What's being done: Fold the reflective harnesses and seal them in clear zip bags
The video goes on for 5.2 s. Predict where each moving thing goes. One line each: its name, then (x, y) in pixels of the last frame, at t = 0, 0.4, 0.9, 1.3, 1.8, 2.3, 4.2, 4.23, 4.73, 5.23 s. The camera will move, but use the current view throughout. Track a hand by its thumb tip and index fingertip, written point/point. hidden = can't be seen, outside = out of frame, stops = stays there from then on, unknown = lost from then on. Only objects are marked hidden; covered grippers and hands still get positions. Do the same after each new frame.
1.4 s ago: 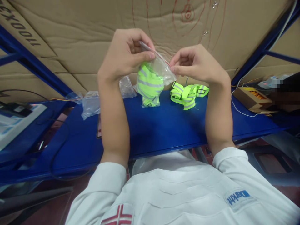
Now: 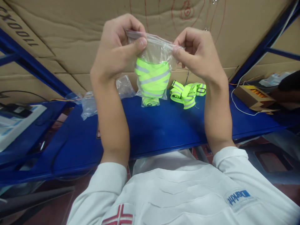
clear zip bag with folded neon harness: (153, 69) (155, 70) (159, 75) (164, 79) (162, 82) (167, 85) (168, 89) stops
neon reflective harness with black buckle: (200, 89) (200, 89) (200, 89) (200, 89) (200, 89) (200, 89) (200, 89) (200, 89) (201, 84) (202, 81)
left hand: (151, 44)/(148, 41) (154, 45)/(151, 41) (166, 53)/(160, 49) (168, 60)/(162, 53) (167, 64)/(162, 57) (174, 71)/(169, 64) (127, 81)/(125, 77) (127, 81)/(125, 76) (129, 77)/(128, 74) (140, 69)/(141, 68)
right hand: (166, 54)/(175, 55) (168, 53)/(176, 57) (168, 58)/(176, 59) (171, 58)/(177, 60) (166, 62)/(172, 64) (164, 66)/(172, 66) (183, 78)/(181, 78) (184, 80)/(183, 80) unknown

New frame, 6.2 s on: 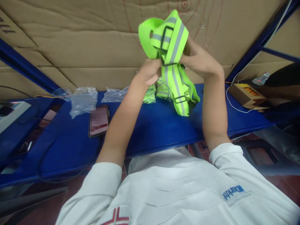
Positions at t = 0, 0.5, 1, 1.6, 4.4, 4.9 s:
neon reflective harness with black buckle: (171, 56) (135, 60) (163, 59) (175, 83) hidden (162, 99)
right hand: (170, 59)/(163, 33) (164, 95)/(152, 78) (180, 25)/(174, 37) (183, 36)/(173, 41) unknown

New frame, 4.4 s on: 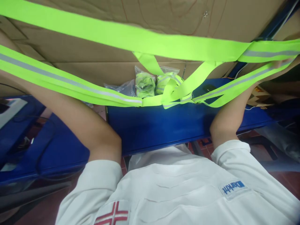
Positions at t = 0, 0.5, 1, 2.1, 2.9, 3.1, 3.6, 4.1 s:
neon reflective harness with black buckle: hidden (161, 96) (160, 84) (160, 80) (161, 81) (161, 81) (160, 82) (158, 84)

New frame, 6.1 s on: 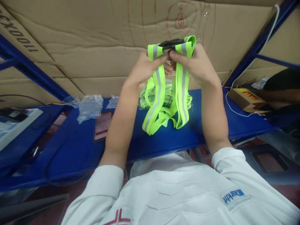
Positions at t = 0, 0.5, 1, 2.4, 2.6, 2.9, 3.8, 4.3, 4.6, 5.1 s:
neon reflective harness with black buckle: (168, 88) (166, 83) (160, 86) (165, 81) (164, 80) (164, 83) (167, 82) (162, 89) (167, 82) (167, 75)
left hand: (172, 53)/(169, 60) (175, 55)/(173, 52) (171, 69)/(170, 56) (179, 74)/(180, 74) (177, 74)/(178, 73) (177, 77)/(180, 72) (181, 87)/(182, 83) (175, 83)/(175, 78) (178, 82)/(179, 77) (176, 91)/(177, 88)
right hand: (169, 52)/(171, 63) (171, 44)/(172, 51) (169, 60)/(173, 22) (175, 39)/(178, 65) (178, 36)/(173, 65) (164, 62)/(167, 61) (169, 49)/(172, 52) (158, 75)/(155, 69) (164, 64)/(157, 53) (169, 43)/(174, 64)

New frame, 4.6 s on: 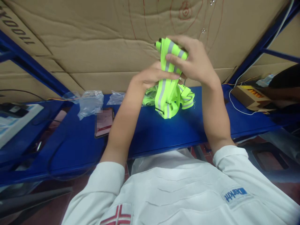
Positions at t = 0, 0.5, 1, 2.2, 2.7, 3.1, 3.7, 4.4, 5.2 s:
neon reflective harness with black buckle: (170, 77) (170, 70) (159, 78) (171, 87) (168, 114) (164, 121) (163, 122) (165, 107) (165, 106)
left hand: (182, 77)/(182, 73) (179, 87)/(181, 84) (171, 86)/(176, 83) (178, 87)/(181, 78) (175, 112)/(173, 110) (170, 119)/(169, 116) (169, 118)/(169, 120) (161, 105)/(168, 108) (159, 114)/(160, 108)
right hand: (167, 58)/(160, 45) (173, 33)/(178, 58) (167, 41)/(165, 47) (166, 59)/(174, 67) (166, 100)/(166, 92) (162, 107)/(162, 101) (163, 109)/(163, 107) (169, 102)/(171, 91) (169, 100)/(171, 96)

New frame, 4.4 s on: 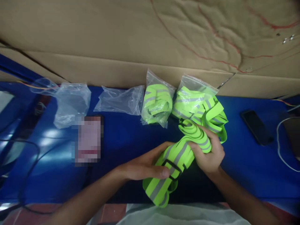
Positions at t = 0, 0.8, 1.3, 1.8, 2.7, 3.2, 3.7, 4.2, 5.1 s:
neon reflective harness with black buckle: (177, 159) (178, 139) (167, 158) (176, 173) (185, 165) (182, 162) (182, 166) (176, 159) (181, 152)
left hand: (172, 175)/(181, 149) (165, 153)/(170, 141) (168, 150)/(164, 144) (184, 181)/(178, 140) (173, 174)/(169, 161) (170, 172)/(175, 137) (185, 194)/(178, 182) (180, 189)/(177, 177) (186, 180)/(180, 173)
right hand: (187, 141)/(196, 126) (187, 130)/(191, 120) (177, 148)/(184, 127) (187, 182)/(200, 166) (205, 155)/(210, 134) (189, 155)/(199, 133) (187, 164)/(192, 143) (184, 148)/(179, 138) (191, 148)/(182, 132)

